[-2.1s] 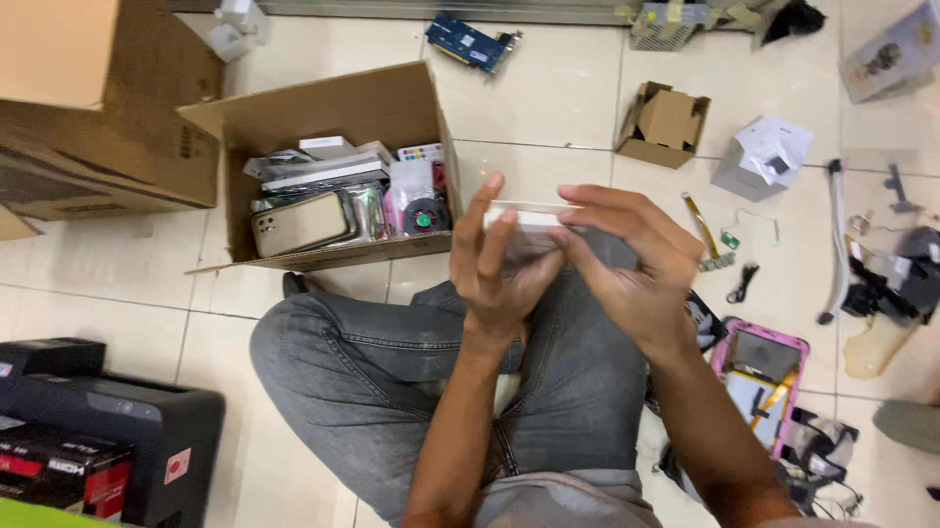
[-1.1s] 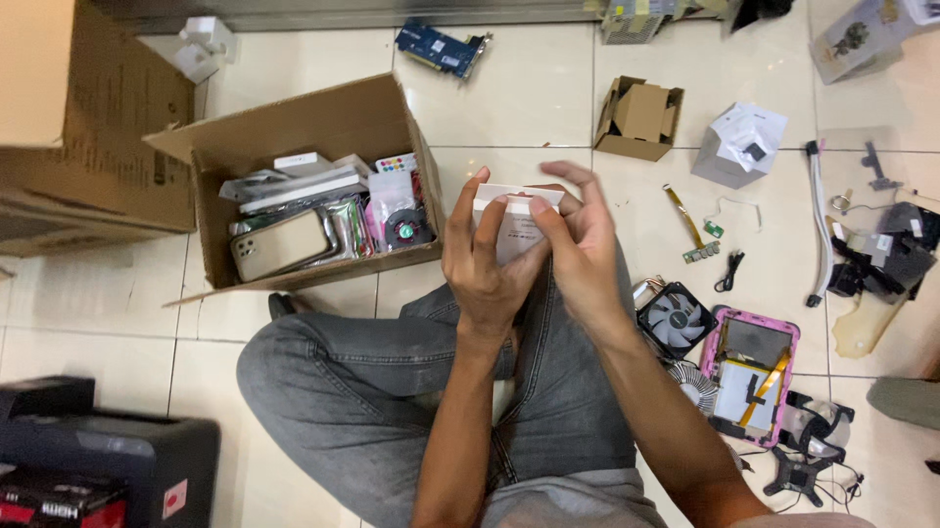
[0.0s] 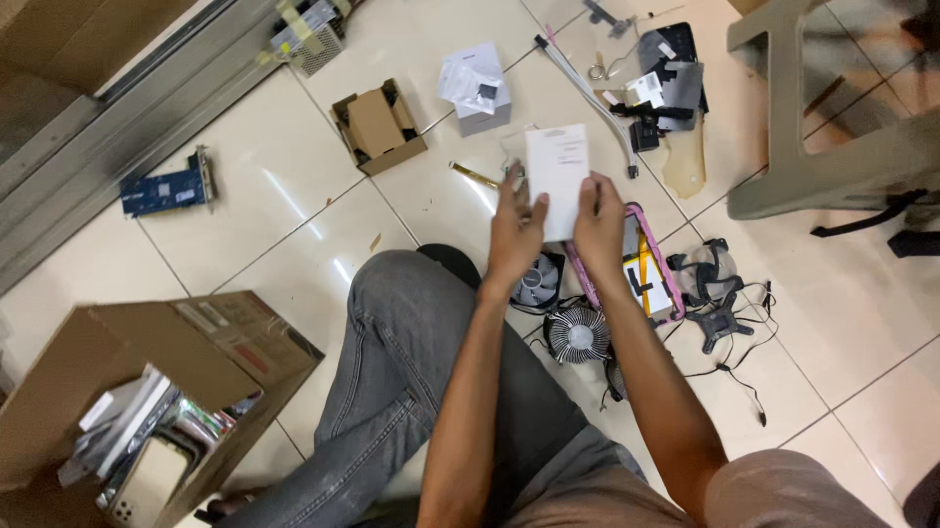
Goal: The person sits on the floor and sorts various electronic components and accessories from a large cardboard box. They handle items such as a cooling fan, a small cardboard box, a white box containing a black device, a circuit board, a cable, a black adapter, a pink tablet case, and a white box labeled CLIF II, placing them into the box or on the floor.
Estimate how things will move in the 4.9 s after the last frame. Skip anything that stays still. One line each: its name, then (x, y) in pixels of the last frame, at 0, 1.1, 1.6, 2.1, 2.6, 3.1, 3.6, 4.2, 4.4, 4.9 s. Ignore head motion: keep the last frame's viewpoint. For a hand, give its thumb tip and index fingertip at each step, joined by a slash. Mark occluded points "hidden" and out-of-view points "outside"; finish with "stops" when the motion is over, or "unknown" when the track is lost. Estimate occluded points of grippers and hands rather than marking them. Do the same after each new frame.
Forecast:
flat white retail box: (558, 179) (603, 96) stops
black pouch: outside outside outside (357, 28) (354, 84) (320, 100) outside outside stops
left hand: (546, 195)/(518, 164) (455, 78)/(452, 58) (436, 70)/(425, 53) (354, 46)/(367, 67) (341, 134)/(351, 84) (327, 110)/(318, 84) (335, 64)/(294, 14) (312, 157)/(281, 117) (333, 216)/(305, 185) (245, 456)/(210, 430)
right hand: (587, 182)/(576, 173) (451, 20)/outside (392, 20)/outside (391, 55)/(390, 45) (367, 53)/(345, 49) (332, 80)/(318, 27) outside (299, 82)/(296, 16) (355, 224)/(348, 177) (276, 424)/(249, 384)

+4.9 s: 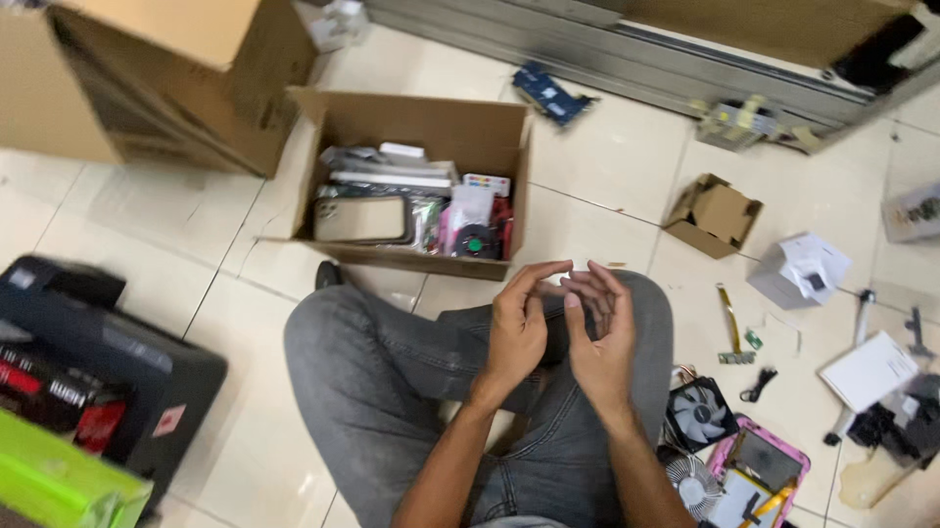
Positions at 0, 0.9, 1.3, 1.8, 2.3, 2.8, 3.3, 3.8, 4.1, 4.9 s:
open cardboard box of accessories: (419, 188) (437, 186) (509, 203) stops
left hand: (537, 291)/(568, 260) (480, 268)/(505, 261) (579, 293)/(591, 280) (526, 240)/(521, 243) (531, 266)/(541, 172) (535, 242)/(541, 188) (538, 232)/(537, 208) (541, 237)/(537, 202) (539, 240)/(535, 208) (778, 347)/(790, 327)
right hand: (570, 299)/(596, 262) (538, 272)/(550, 220) (611, 287)/(610, 227) (540, 197)/(533, 186) (558, 224)/(557, 187) (564, 213)/(558, 187) (572, 222)/(567, 204) (568, 227)/(555, 223) (567, 235)/(555, 224) (762, 373)/(788, 366)

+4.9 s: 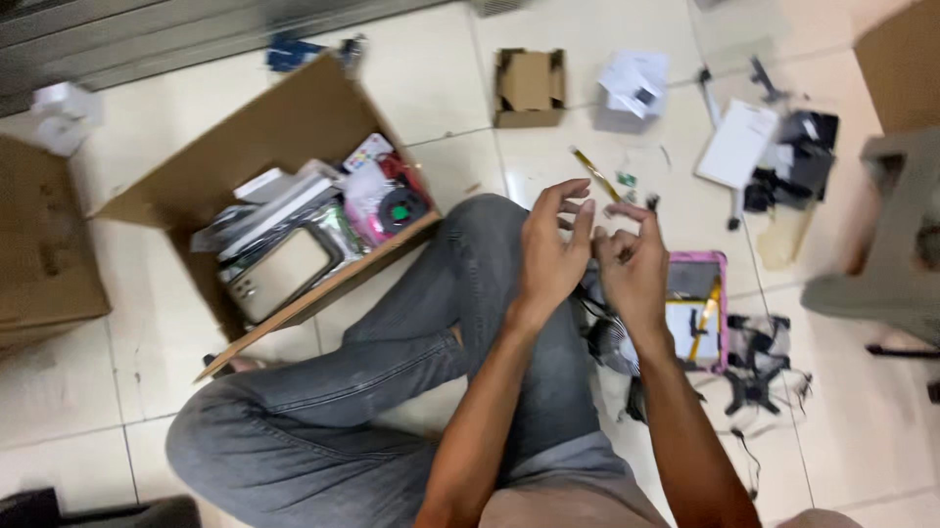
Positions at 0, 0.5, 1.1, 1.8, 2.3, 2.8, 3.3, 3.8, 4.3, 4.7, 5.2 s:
small green circuit board with white cable: (626, 179) (626, 179) (626, 179) (617, 173) (575, 173) (464, 218) (415, 254) (417, 255) (410, 244) (444, 234) (444, 238)
circuit board with gold ribbon cable: (617, 197) (617, 197) (610, 197) (602, 197) (584, 195) stops
left hand: (584, 205)/(582, 179) (600, 203)/(592, 181) (599, 211)/(595, 201) (591, 211)/(584, 192) (554, 169)/(565, 147) (460, 221)/(441, 178) (395, 248)/(401, 262) (426, 262)/(396, 258) (405, 248)/(384, 230) (348, 251)/(311, 203) (378, 248)/(366, 227)
right hand: (596, 229)/(615, 208) (647, 213)/(665, 180) (647, 208)/(660, 182) (632, 170)/(634, 168) (575, 195)/(578, 194) (477, 251)/(490, 223) (407, 231)/(409, 234) (408, 224)/(417, 243) (424, 231)/(415, 222) (446, 213)/(432, 219) (458, 216)/(447, 221)

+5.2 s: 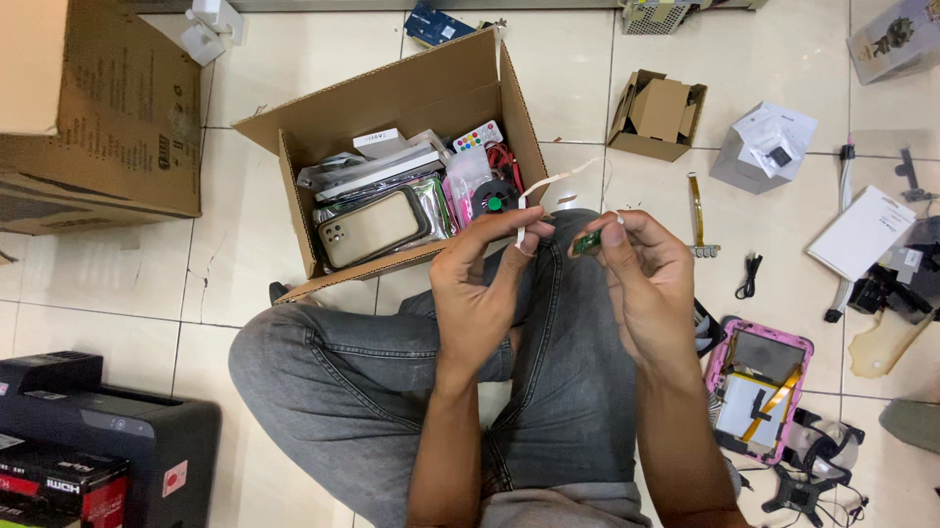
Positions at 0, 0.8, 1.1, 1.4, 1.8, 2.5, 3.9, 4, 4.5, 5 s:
small green circuit board with white cable: (586, 242) (581, 245) (581, 249) (604, 245) (747, 275) outside stops
circuit board with gold ribbon cable: (702, 249) (702, 249) (702, 249) (702, 249) (702, 249) (702, 249) (747, 254) (755, 254) (764, 244) (758, 236)
left hand: (539, 233)/(539, 209) (542, 241)/(545, 217) (523, 235)/(543, 219) (561, 235)/(580, 217) (710, 272)/(726, 261) (747, 292)/(758, 280) (723, 247)/(728, 235) (727, 246)/(730, 233) (729, 233)/(730, 225) (722, 224)/(726, 215)
right hand: (610, 225)/(590, 226) (604, 229)/(585, 230) (606, 232)/(589, 233) (622, 237)/(605, 234) (726, 275)/(712, 264) (888, 266)/outside (723, 255)/(734, 250) (729, 256)/(745, 250) (771, 253)/(769, 243) (755, 268)/(771, 245)

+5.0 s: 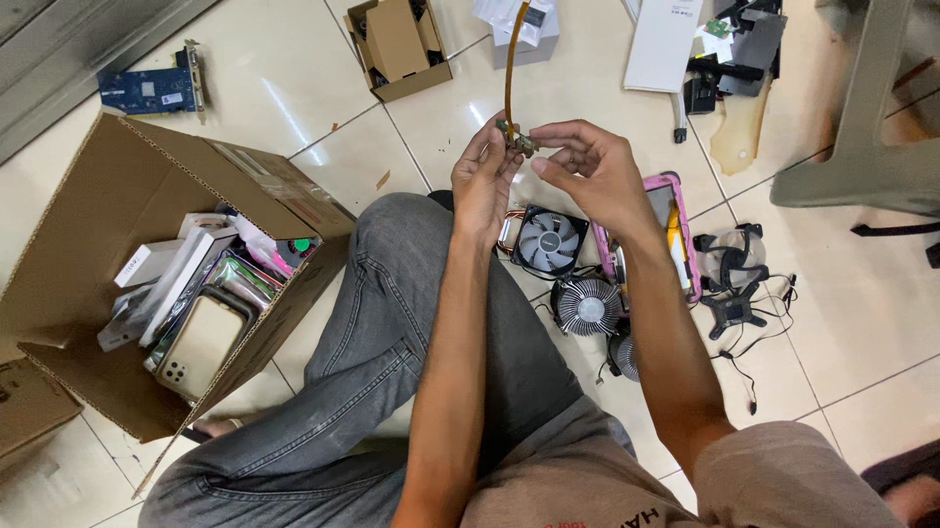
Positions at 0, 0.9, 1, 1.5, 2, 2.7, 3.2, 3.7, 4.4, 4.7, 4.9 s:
small green circuit board with white cable: (718, 28) (720, 31) (723, 29) (725, 53) (418, 183) hidden hidden hidden hidden hidden hidden
circuit board with gold ribbon cable: (514, 136) (543, 155) (555, 161) (556, 165) (392, 189) (181, 282) (238, 223) (238, 210) (242, 214) (253, 217) (257, 217)
white remote with colored buttons: (250, 173) (250, 173) (250, 173) (250, 173) (250, 173) (250, 173) hidden hidden (231, 200) stops
left hand: (497, 130)/(501, 113) (527, 145)/(530, 137) (537, 151)/(540, 143) (539, 156)/(542, 145) (351, 193)/(358, 176) (149, 288)/(147, 272) (252, 249)/(257, 234) (259, 243)/(254, 235) (254, 236)/(256, 240) (280, 250)/(274, 233) (272, 246)/(274, 236)
right hand: (533, 167)/(538, 132) (729, 39)/(757, 19) (721, 38)/(741, 25) (711, 72)/(715, 76) (450, 179)/(454, 173) (193, 210)/(198, 216) (197, 167)/(180, 155) (219, 177)/(216, 172) (235, 223)/(228, 191) (226, 227)/(204, 201) (221, 232)/(200, 212)

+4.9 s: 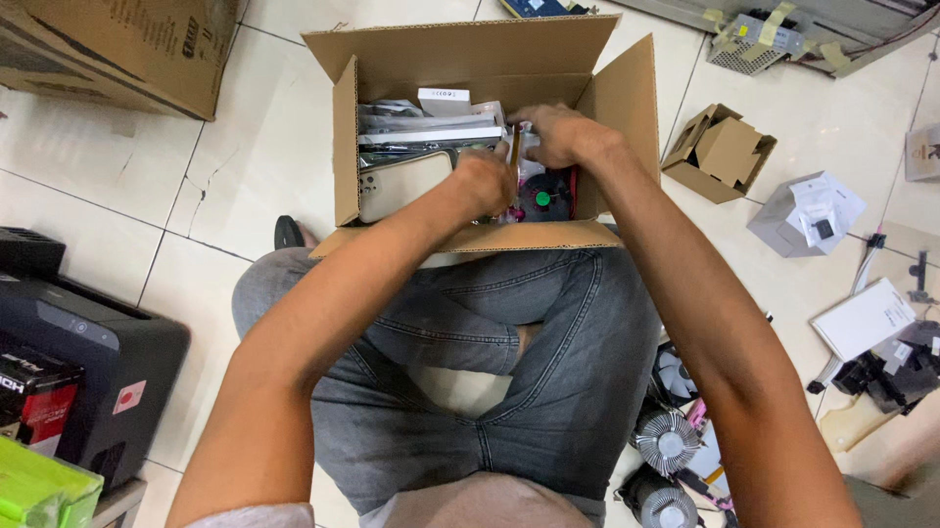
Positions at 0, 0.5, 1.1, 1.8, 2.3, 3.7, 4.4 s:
short coiled black cable: (757, 334) (757, 334) (757, 334) (757, 334) (757, 334) (759, 310) (738, 288)
white remote with colored buttons: (526, 132) (526, 136) (520, 129) (520, 131) hidden hidden (712, 148)
left hand: (505, 186)/(504, 179) (516, 152)/(512, 158) (517, 166)/(519, 172) (515, 186)/(512, 158) (587, 188)/(597, 166) (809, 308)/(836, 289) (768, 280)/(760, 265)
right hand: (524, 153)/(515, 124) (559, 148)/(555, 145) (546, 137)/(546, 134) (539, 148)/(542, 133) (620, 203)/(633, 142) (808, 325)/(790, 313) (795, 301)/(803, 295)

